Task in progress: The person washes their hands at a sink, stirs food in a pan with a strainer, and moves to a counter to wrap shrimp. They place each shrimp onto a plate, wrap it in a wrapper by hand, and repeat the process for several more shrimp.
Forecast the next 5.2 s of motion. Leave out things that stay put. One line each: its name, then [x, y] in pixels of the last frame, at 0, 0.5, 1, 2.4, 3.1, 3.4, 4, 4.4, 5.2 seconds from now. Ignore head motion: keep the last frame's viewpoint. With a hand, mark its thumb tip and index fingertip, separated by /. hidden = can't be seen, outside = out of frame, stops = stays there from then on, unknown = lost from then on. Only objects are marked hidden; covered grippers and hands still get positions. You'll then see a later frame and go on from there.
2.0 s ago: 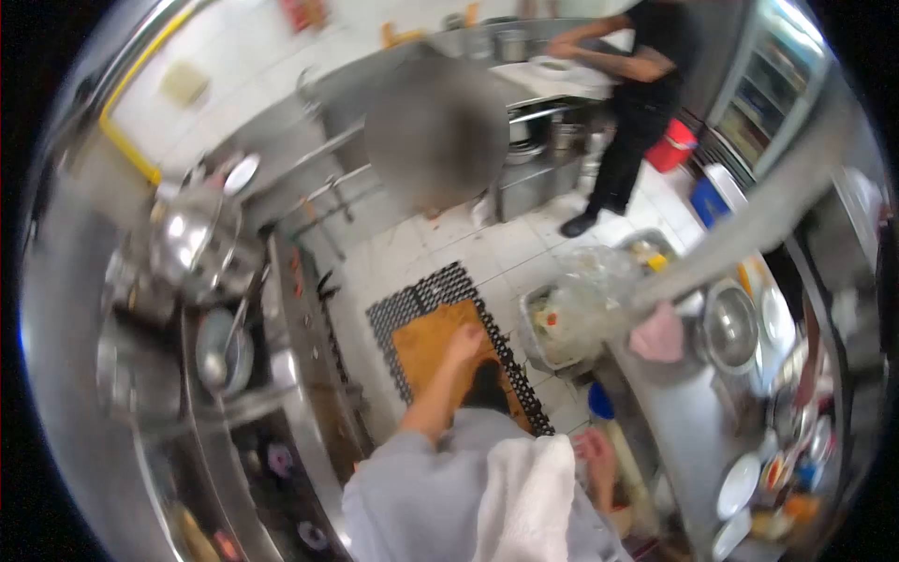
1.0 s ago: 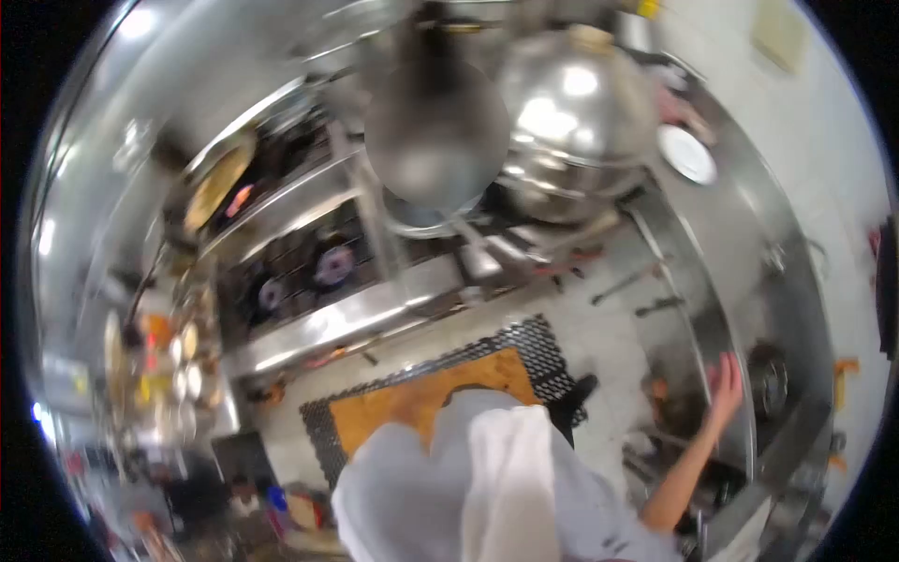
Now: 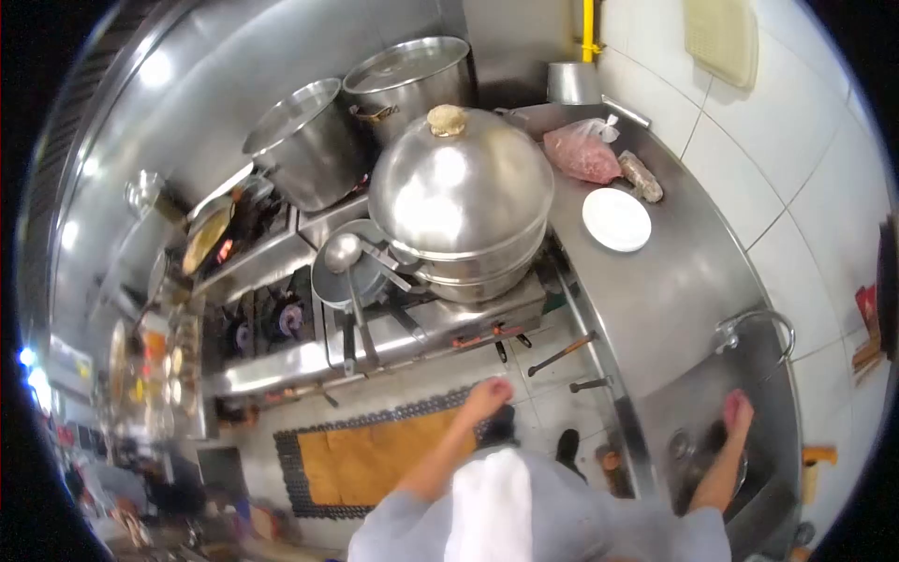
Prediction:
metal mesh strainer: hidden hidden hidden [153, 279] [153, 279] [152, 279] [147, 230] [184, 243] [216, 210]
left hand: [509, 385]/[507, 386] [738, 387]/[737, 393] [772, 360]/[766, 365] [328, 534]/[333, 533] [242, 491]/[247, 491] [216, 472]/[221, 473] [219, 462]/[223, 463] [227, 460]/[232, 462] [231, 463]/[235, 464]
right hand: [738, 388]/[735, 387] [756, 362]/[752, 377] [734, 360]/[720, 349] [330, 431]/[334, 426] [110, 328]/[121, 329] [120, 308]/[128, 310] [136, 292]/[139, 282] [171, 278]/[174, 269] [192, 258]/[193, 254]

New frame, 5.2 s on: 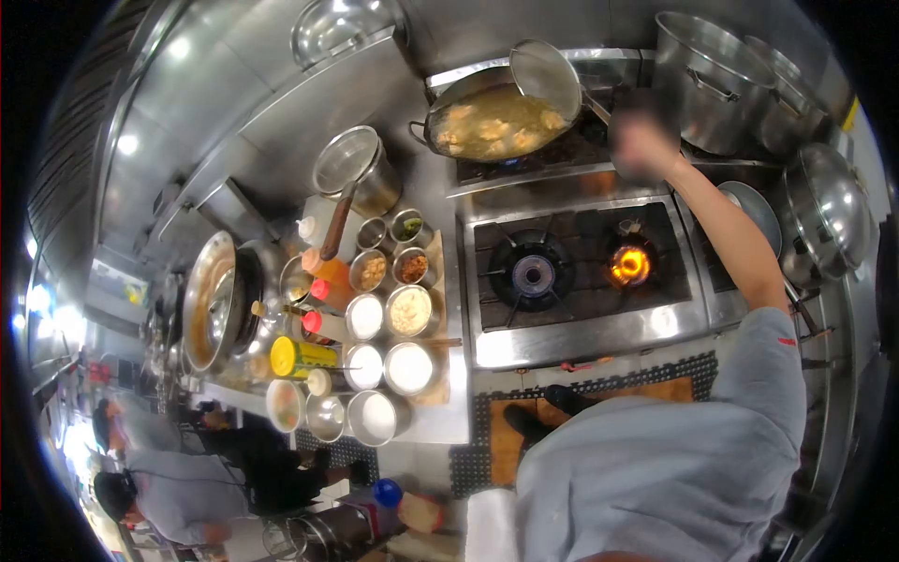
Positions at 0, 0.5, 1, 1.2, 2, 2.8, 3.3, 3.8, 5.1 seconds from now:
metal mesh strainer: [546, 81] [521, 64] [464, 113] [467, 92] [345, 151] [345, 151] hidden hidden hidden
left hand: [477, 466]/[482, 466] [477, 466]/[482, 466] [479, 469]/[484, 469] [480, 472]/[486, 472] [524, 515]/[528, 511] [544, 548]/[545, 549] outside outside outside
right hand: [624, 136]/[613, 129] [629, 123]/[617, 102] [588, 141]/[570, 123] [581, 126]/[560, 109] [362, 179]/[358, 190] [417, 435]/[401, 427] outside outside outside

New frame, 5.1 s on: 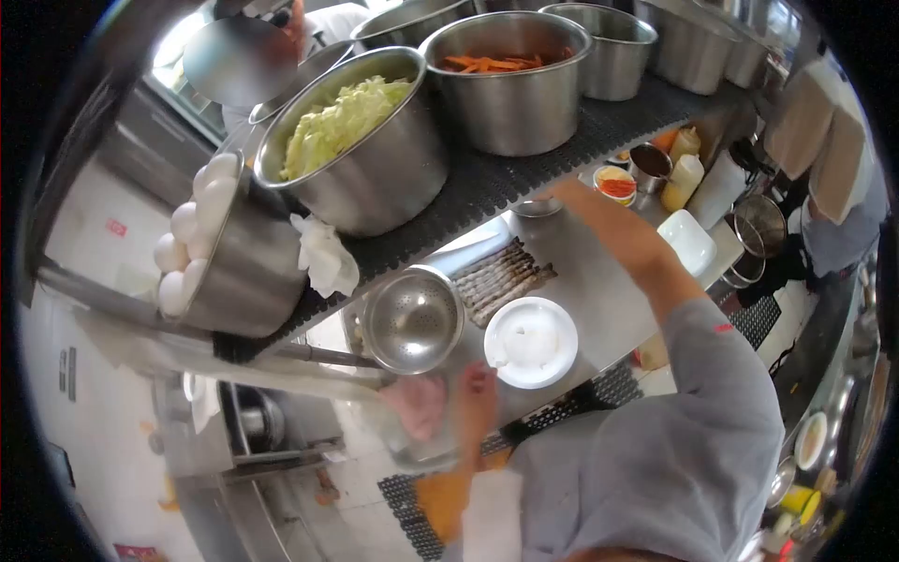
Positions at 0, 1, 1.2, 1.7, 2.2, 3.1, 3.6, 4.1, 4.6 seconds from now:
raw peeled shrimp: hidden [564, 226] [542, 298] [522, 340] [525, 344] [532, 352] [532, 350] [538, 348] [537, 345]
right hand: [528, 180]/[526, 173] [569, 253]/[565, 219] [542, 301]/[533, 282] [537, 332]/[522, 323] [547, 337]/[538, 332] [548, 344]/[542, 338] stops

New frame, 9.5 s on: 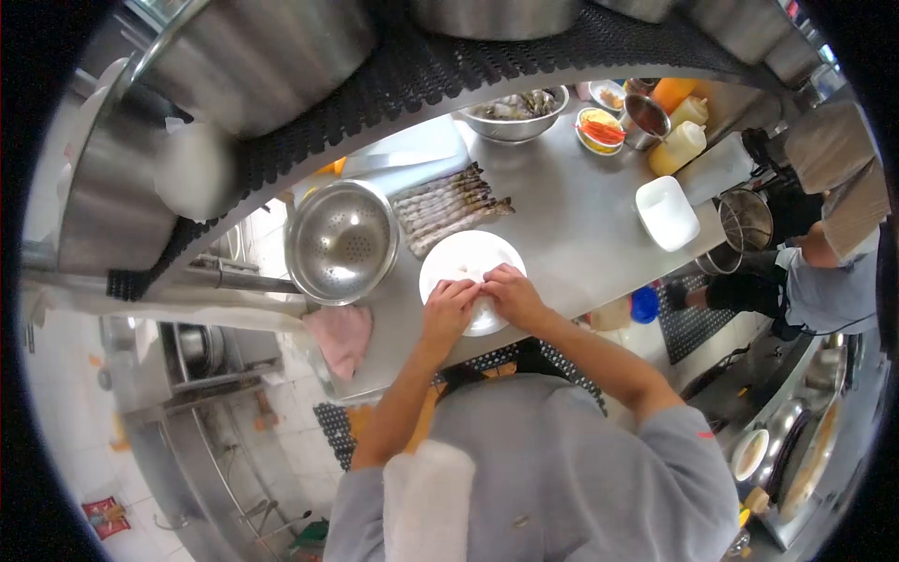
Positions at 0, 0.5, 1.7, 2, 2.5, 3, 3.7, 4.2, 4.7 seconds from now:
left hand: [474, 295]/[479, 281] [469, 296]/[468, 284] [466, 295]/[464, 279] [471, 297]/[469, 282] [461, 299]/[460, 286] [461, 300]/[461, 282] [453, 304]/[451, 290] [450, 303]/[448, 290] [454, 302]/[457, 290]
right hand: [489, 291]/[483, 286] [481, 292]/[474, 286] [478, 288]/[471, 277] [481, 294]/[476, 286] [471, 295]/[466, 287] [471, 294]/[467, 283] [462, 299]/[456, 289] stops

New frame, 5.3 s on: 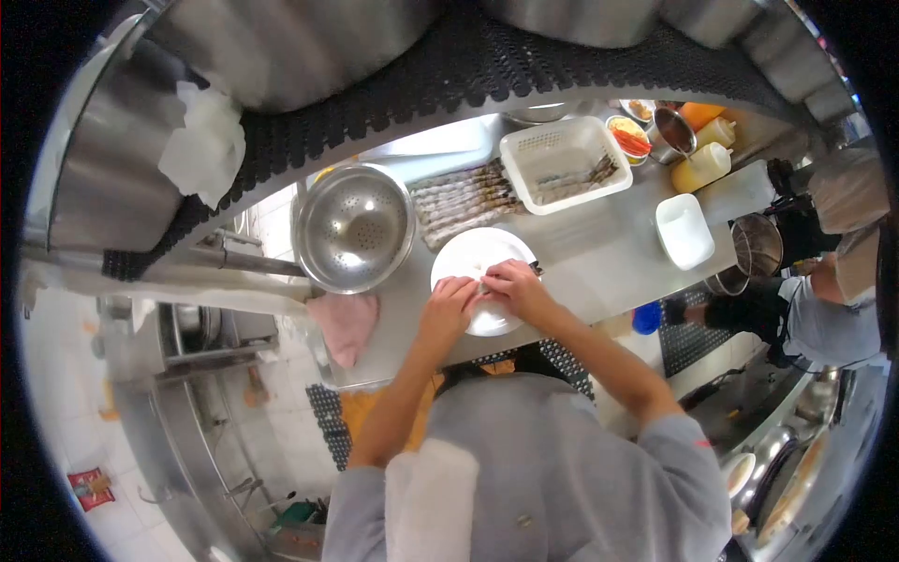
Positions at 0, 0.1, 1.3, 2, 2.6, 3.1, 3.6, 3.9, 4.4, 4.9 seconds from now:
raw peeled shrimp: [483, 285] [484, 285] [496, 282] [494, 283] [502, 282] [502, 282] [477, 289] [483, 289] [503, 273] [560, 160]
left hand: [477, 295]/[477, 282] [479, 296]/[480, 283] [490, 289]/[490, 279] [490, 289]/[493, 279] [499, 286]/[500, 277] [499, 286]/[504, 276] [448, 307]/[441, 287] [462, 300]/[459, 284] [477, 283]/[474, 273] [536, 166]/[532, 160]
right hand: [489, 290]/[483, 281] [490, 291]/[485, 282] [501, 288]/[496, 279] [500, 288]/[495, 280] [512, 283]/[507, 275] [514, 285]/[508, 279] [511, 283]/[505, 277] [515, 281]/[511, 275] [539, 265]/[540, 261] [591, 154]/[591, 153]

